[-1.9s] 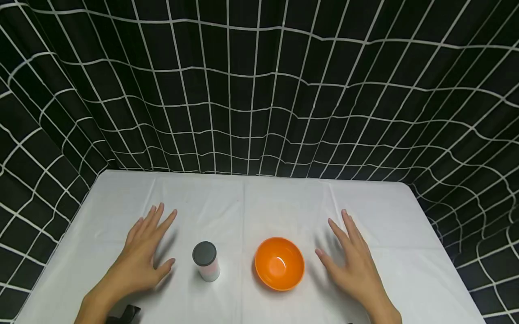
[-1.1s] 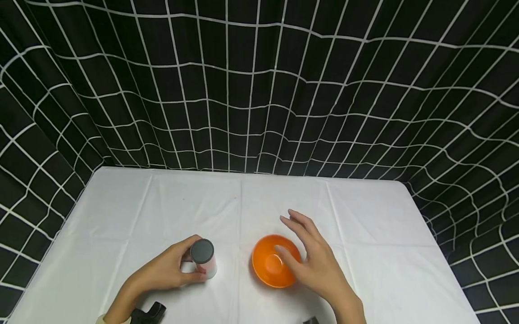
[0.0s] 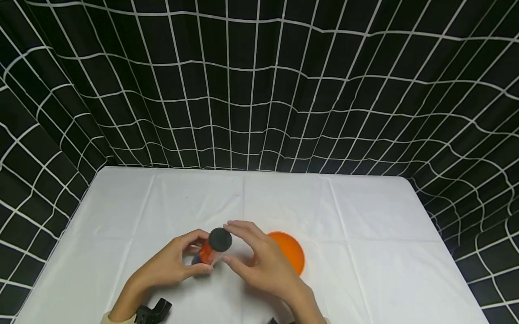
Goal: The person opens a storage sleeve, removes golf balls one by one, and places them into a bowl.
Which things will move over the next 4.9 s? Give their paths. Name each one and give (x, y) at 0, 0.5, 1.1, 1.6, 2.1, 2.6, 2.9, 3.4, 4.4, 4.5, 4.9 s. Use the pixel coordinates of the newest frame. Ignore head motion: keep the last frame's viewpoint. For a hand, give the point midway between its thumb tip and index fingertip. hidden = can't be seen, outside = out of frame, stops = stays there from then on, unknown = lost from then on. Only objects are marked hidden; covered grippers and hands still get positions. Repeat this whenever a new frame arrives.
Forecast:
clear plastic storage tube: (209, 253) (207, 246) (203, 249) (205, 252) (205, 252) (200, 255) (202, 253) (197, 248) (177, 237) (177, 237) (181, 238)
black round tube cap: (220, 239) (233, 244) (232, 247) (233, 254) (235, 252) (229, 258) (230, 256) (224, 251) (207, 257) (203, 260) (201, 268)
orange golf ball: (214, 248) (221, 245) (219, 248) (220, 252) (222, 251) (216, 255) (217, 253) (213, 248) (193, 231) stops
orange golf ball: (207, 255) (207, 246) (203, 249) (204, 252) (204, 251) (200, 253) (201, 252) (196, 247) (174, 237) (174, 237) (178, 239)
blue golf ball: (200, 260) (193, 248) (188, 250) (188, 254) (189, 255) (184, 255) (185, 254) (180, 251) (158, 242) (157, 242) (162, 244)
left hand: (230, 247) (230, 243) (224, 245) (225, 247) (226, 245) (221, 246) (223, 244) (217, 242) (198, 231) stops
right hand: (238, 235) (242, 239) (240, 244) (244, 248) (245, 246) (239, 251) (241, 249) (235, 245) (220, 250) (217, 253) (215, 258)

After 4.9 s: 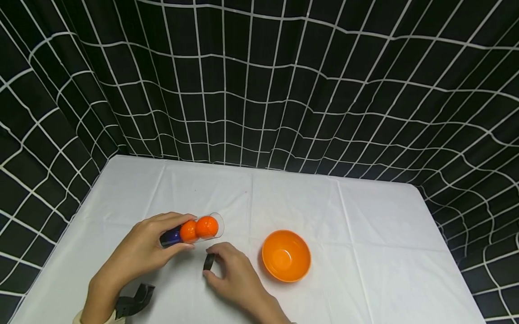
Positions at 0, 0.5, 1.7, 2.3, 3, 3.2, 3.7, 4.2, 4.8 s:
clear plastic storage tube: (191, 231) (192, 232) (196, 228) (205, 228) (207, 227) (206, 228) (203, 227) (200, 227) (198, 227)
orange golf ball: (207, 227) (208, 228) (213, 226) (222, 230) (231, 233) (236, 234) (241, 232) (264, 230) (283, 235)
orange golf ball: (189, 231) (190, 231) (194, 228) (201, 227) (209, 227) (215, 229) (200, 227) (197, 225) (195, 226)
blue golf ball: (173, 236) (174, 236) (176, 231) (183, 221) (188, 222) (195, 226) (182, 230) (179, 230) (178, 230)
right hand: (222, 253) (229, 257) (242, 232) (252, 225) (249, 227) (249, 227) (253, 227) (273, 226) (288, 230)

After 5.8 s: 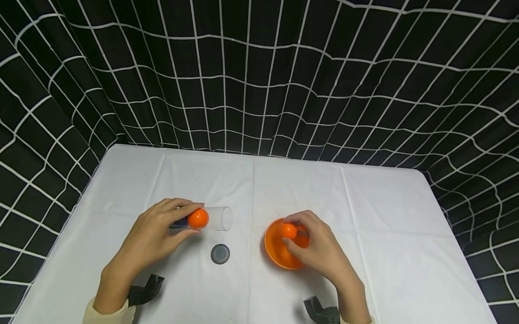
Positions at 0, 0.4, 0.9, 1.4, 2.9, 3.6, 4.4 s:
clear plastic storage tube: (201, 219) (201, 219) (200, 219) (203, 220) (211, 222) (210, 221) (207, 220)
orange golf ball: (289, 231) (287, 235) (288, 237) (279, 248) stops
orange golf ball: (198, 219) (198, 219) (197, 219) (200, 220) (206, 222) (221, 224) (243, 229)
blue golf ball: (181, 222) (180, 223) (180, 223) (182, 223) (187, 214) (199, 219) (219, 223)
right hand: (295, 227) (294, 228) (294, 229) (293, 222) (255, 222) stops

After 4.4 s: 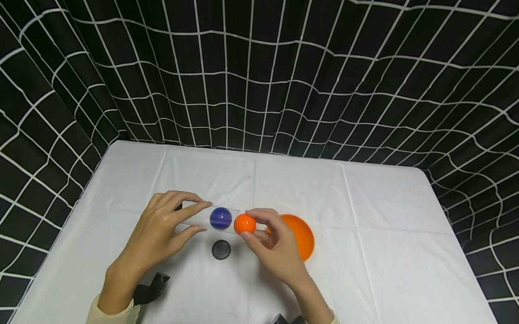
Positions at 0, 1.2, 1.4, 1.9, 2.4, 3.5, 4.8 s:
orange golf ball: (245, 225) (281, 222) (284, 222) (297, 227) (298, 230) (297, 241) (297, 241)
blue golf ball: (221, 219) (178, 210) (179, 210) (179, 211) (180, 211) (182, 212) (189, 210)
right hand: (257, 220) (288, 218) (291, 219) (302, 223) (303, 226) (305, 222) (266, 218)

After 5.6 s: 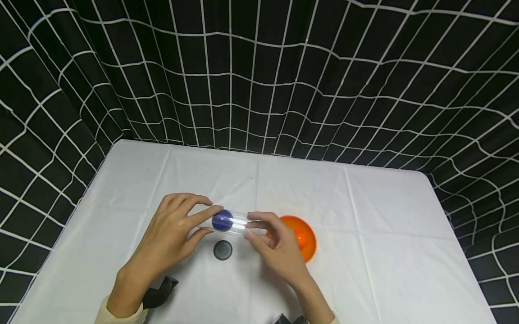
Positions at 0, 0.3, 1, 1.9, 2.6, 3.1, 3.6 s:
clear plastic storage tube: (217, 219) (217, 219) (216, 219) (207, 214) (203, 211) (201, 211) (202, 218)
blue golf ball: (222, 221) (246, 226) (267, 223) (292, 226) (287, 233) stops
left hand: (232, 214) (233, 215) (231, 213) (225, 209) (219, 207) (219, 207) (221, 213)
right hand: (260, 220) (260, 220) (277, 218) (296, 222) (304, 215) (309, 213) (310, 216)

